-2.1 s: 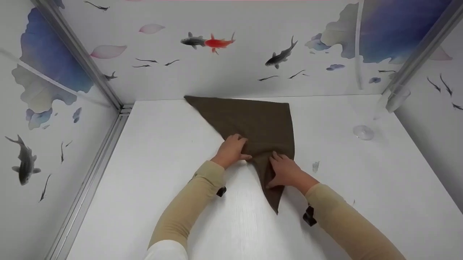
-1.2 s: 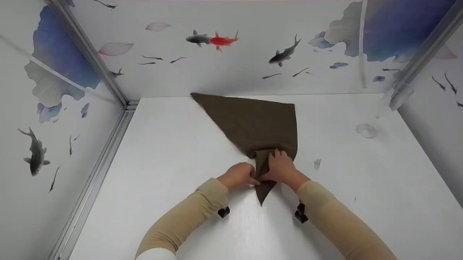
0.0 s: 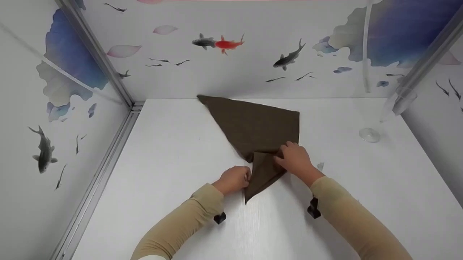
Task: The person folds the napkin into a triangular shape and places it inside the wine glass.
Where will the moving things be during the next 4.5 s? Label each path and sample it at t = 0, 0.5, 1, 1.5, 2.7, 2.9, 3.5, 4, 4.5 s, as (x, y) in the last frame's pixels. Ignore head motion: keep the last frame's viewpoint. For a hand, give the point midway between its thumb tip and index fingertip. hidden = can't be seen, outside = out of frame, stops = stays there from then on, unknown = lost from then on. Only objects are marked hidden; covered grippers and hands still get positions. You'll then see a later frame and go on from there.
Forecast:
brown cloth napkin: (262, 134) (257, 138) (250, 139) (246, 141) (241, 144) (241, 144) (248, 144) (253, 143) (255, 144)
left hand: (250, 182) (237, 180) (225, 177) (210, 177) (190, 174) (189, 172) (189, 167) (189, 162) (189, 159)
right hand: (283, 156) (289, 152) (289, 151) (285, 151) (286, 157) (286, 160) (293, 170) (292, 176) (292, 182)

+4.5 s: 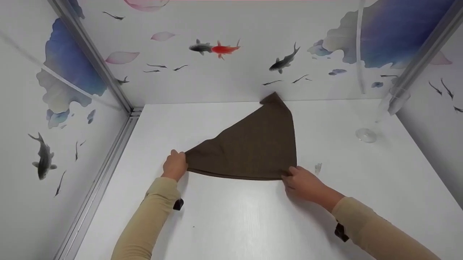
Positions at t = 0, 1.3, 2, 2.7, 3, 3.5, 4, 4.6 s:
left hand: (188, 162) (233, 182) (233, 175) (234, 171) stops
right hand: (290, 183) (291, 191) (279, 199) (266, 204) (261, 204) (259, 204) (270, 180) (286, 160)

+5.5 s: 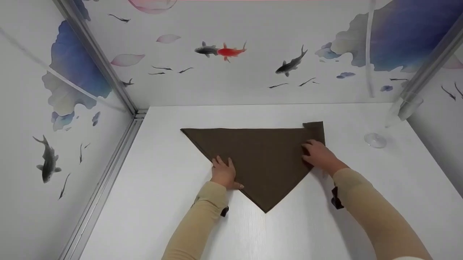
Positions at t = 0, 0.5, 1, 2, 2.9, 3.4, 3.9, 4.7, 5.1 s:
right hand: (305, 151) (310, 146) (317, 141) (325, 129) (342, 127) (348, 130) (330, 143) (304, 166) (285, 187)

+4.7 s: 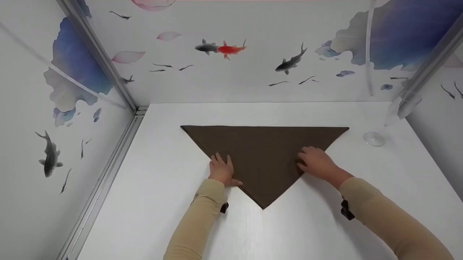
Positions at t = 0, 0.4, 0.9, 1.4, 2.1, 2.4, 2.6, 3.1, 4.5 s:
left hand: (238, 170) (238, 170) (238, 170) (238, 170) (246, 181) (250, 191) (253, 196) (261, 202) (266, 195)
right hand: (303, 164) (283, 184) (273, 201) (268, 206) (270, 206) (270, 207) (268, 207) (265, 203) (267, 198)

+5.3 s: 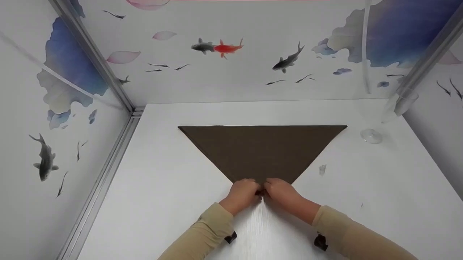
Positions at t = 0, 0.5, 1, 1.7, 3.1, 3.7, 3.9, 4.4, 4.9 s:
left hand: (263, 195) (262, 189) (259, 188) (262, 187) (259, 187) (258, 181) (256, 180) stops
right hand: (270, 192) (271, 189) (273, 187) (274, 190) (278, 183) stops

